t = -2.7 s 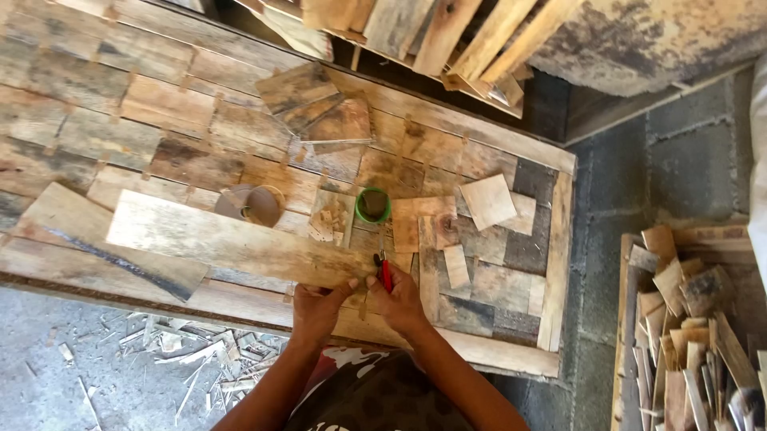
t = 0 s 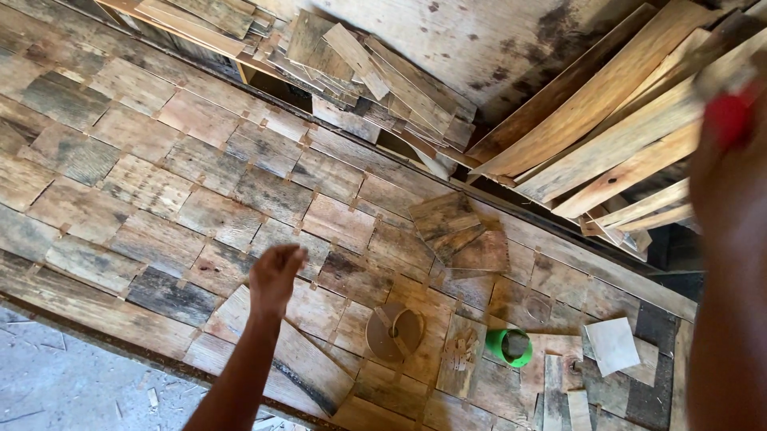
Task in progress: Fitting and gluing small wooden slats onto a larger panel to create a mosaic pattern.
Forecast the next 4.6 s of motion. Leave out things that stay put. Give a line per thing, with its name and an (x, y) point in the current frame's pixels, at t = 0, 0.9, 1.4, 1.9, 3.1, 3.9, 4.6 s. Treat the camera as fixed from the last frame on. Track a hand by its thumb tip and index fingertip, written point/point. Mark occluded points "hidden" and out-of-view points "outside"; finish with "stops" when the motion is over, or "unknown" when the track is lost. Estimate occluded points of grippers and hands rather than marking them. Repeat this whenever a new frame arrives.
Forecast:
red utility knife: hidden (431, 421) (422, 417) (420, 420) (412, 423) (412, 412) (450, 386)
short rectangular wooden slat: hidden hidden hidden (299, 30) (298, 31) (262, 6) (417, 227)
left hand: (302, 251)/(298, 249) (314, 68)/(303, 61) (308, 49)/(300, 40) (314, 46)/(317, 15) (290, 52)/(273, 25) (287, 47)/(286, 51) (398, 254)/(402, 246)

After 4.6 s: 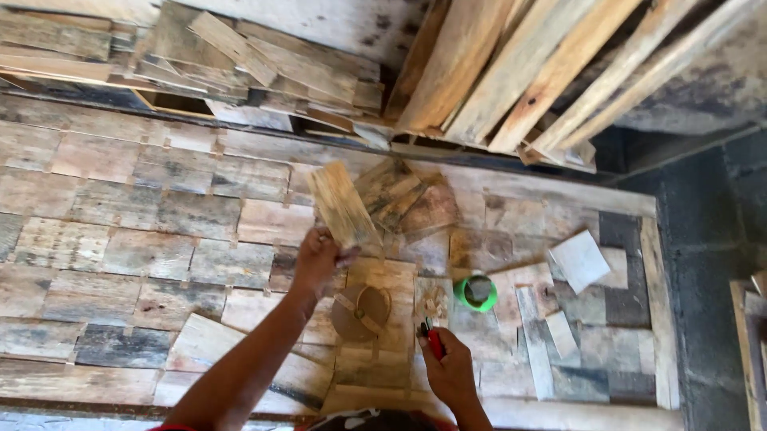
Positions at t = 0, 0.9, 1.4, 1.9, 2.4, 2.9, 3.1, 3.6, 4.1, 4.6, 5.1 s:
red utility knife: (433, 341) (490, 374) (523, 375) (545, 378) (636, 406) (654, 388) (648, 384) (667, 395) outside outside (659, 403)
short rectangular wooden slat: (343, 208) (418, 347) (449, 364) (463, 357) (581, 388) (610, 385) (605, 383) (614, 390) (614, 390) (614, 390) (602, 392)
left hand: (333, 244)/(334, 234) (414, 345)/(410, 340) (442, 370)/(425, 370) (459, 363)/(443, 378) (524, 390)/(519, 384) (511, 392)/(504, 388) (515, 391)/(507, 387) (523, 389)/(514, 384) (556, 412)/(552, 405) outside/(589, 419) (596, 406)/(581, 392)
right hand: (422, 341)/(426, 342) (466, 373)/(464, 367) (499, 372)/(498, 373) (535, 376)/(525, 374) (615, 400)/(619, 397) (638, 390)/(647, 389) (633, 388)/(644, 388) (652, 398)/(662, 397) outside outside (655, 407)/(650, 402)

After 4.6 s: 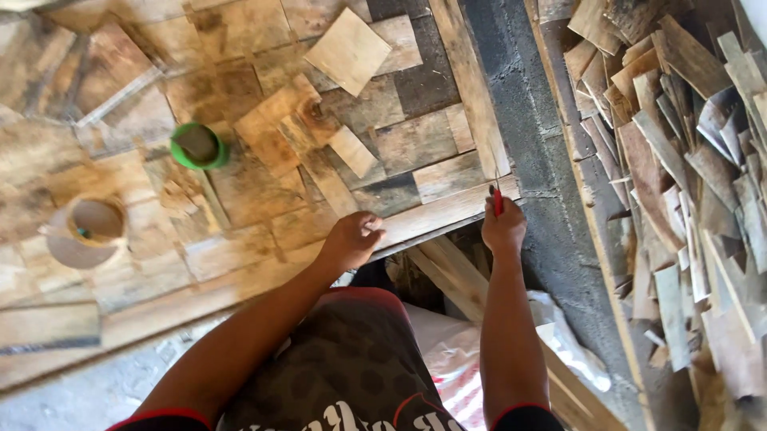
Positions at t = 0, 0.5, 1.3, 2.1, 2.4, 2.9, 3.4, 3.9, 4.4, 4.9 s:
red utility knife: (497, 201) (482, 167) (483, 166) (483, 168) (473, 182) (430, 205) (451, 198) (473, 181) (474, 181) (494, 178)
short rectangular wooden slat: (448, 177) (432, 181) (429, 178) (431, 180) (429, 183) (432, 183) (432, 183) (430, 182) (429, 182) (425, 193)
left hand: (383, 230)/(378, 220) (402, 201)/(392, 193) (410, 204)/(397, 191) (413, 207)/(402, 191) (408, 210)/(408, 199) (410, 213)/(407, 194) (410, 211)/(409, 196) (405, 198)/(397, 192) (409, 198)/(404, 191) (401, 206)/(396, 201)
right hand: (488, 200)/(494, 203) (478, 173)/(474, 170) (477, 169)/(471, 166) (476, 172)/(471, 168) (467, 185)/(471, 173) (434, 220)/(434, 191) (449, 211)/(460, 178) (474, 195)/(486, 167) (473, 195)/(483, 169) (488, 202)/(490, 174)

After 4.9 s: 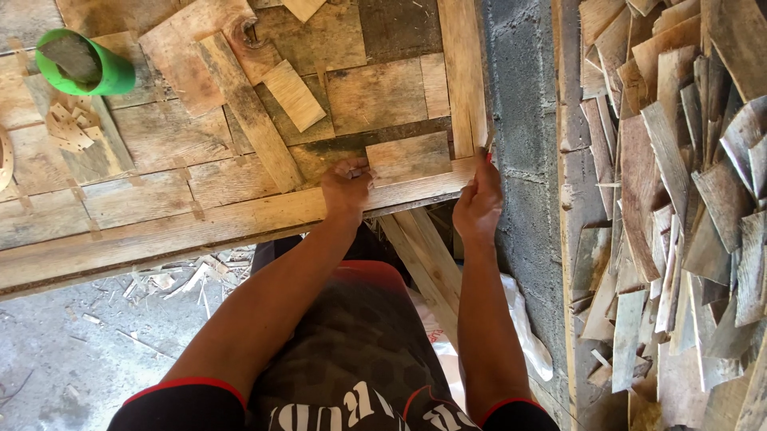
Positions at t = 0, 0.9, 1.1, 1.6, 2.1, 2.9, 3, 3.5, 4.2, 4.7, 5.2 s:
red utility knife: (489, 154) (475, 164) (476, 163) (475, 161) (477, 161) (482, 157) (483, 156) (458, 159) (392, 172) stops
left hand: (374, 171)/(371, 163) (379, 176)/(378, 163) (383, 182)/(381, 166) (386, 185)/(380, 170) (383, 187)/(383, 164) (385, 186)/(383, 165) (385, 186)/(383, 164) (385, 185)/(381, 166) (383, 186)/(382, 165) stops
right hand: (476, 182)/(484, 150) (449, 184)/(459, 162) (449, 184)/(460, 162) (449, 184)/(460, 161) (450, 182)/(461, 160) (474, 186)/(472, 150) (474, 188)/(471, 151) (455, 191)/(453, 148) (400, 194)/(401, 167) stops

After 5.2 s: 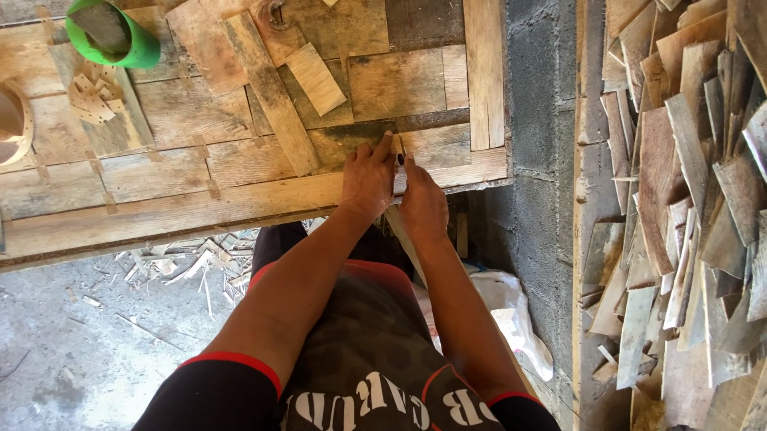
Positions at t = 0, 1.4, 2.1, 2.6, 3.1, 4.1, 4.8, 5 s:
red utility knife: (401, 160) (407, 193) (409, 170) (405, 158) (404, 158) (407, 181) (410, 199) (415, 183)
right hand: (410, 185)/(411, 153) (415, 219)/(414, 191) (416, 194)/(417, 168) (412, 185)/(413, 154) (412, 183)/(413, 152) (421, 202)/(414, 173) (424, 223)/(417, 195) (420, 206)/(421, 178)

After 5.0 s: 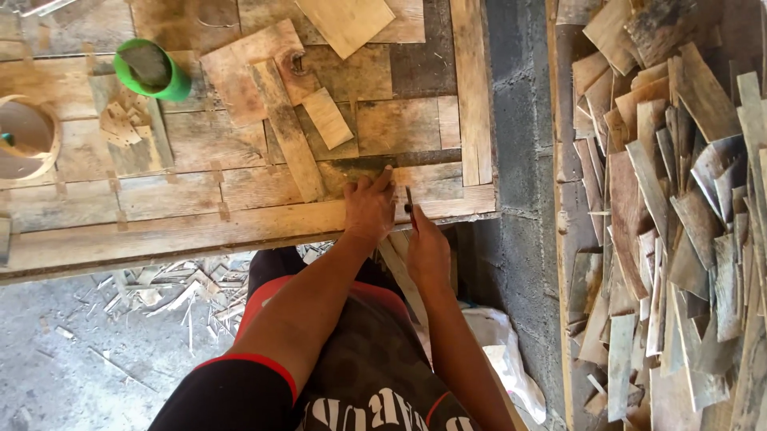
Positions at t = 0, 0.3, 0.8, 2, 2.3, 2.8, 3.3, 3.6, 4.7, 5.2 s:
red utility knife: (411, 211) (401, 192) (399, 192) (400, 194) (402, 205) (404, 223) (415, 239) (465, 192) (463, 200) (451, 191)
short rectangular wooden slat: (427, 183) (426, 184) (426, 184) (426, 183) (427, 184) (426, 186) (424, 181) (423, 178) (411, 189) (398, 187)
left hand: (392, 204)/(391, 187) (390, 206)/(391, 188) (388, 211)/(390, 190) (388, 203)/(391, 183) (388, 205)/(390, 185) (389, 203)/(390, 185) (384, 205)/(389, 184) (385, 191)/(384, 171) (374, 172)/(375, 179) (363, 178)/(364, 179)
right hand: (415, 232)/(416, 206) (409, 210)/(409, 187) (410, 214)/(407, 185) (411, 214)/(404, 187) (413, 226)/(407, 198) (412, 246)/(407, 217) (414, 246)/(420, 221) (458, 199)/(467, 187) (447, 201)/(456, 194) (434, 190)/(443, 185)

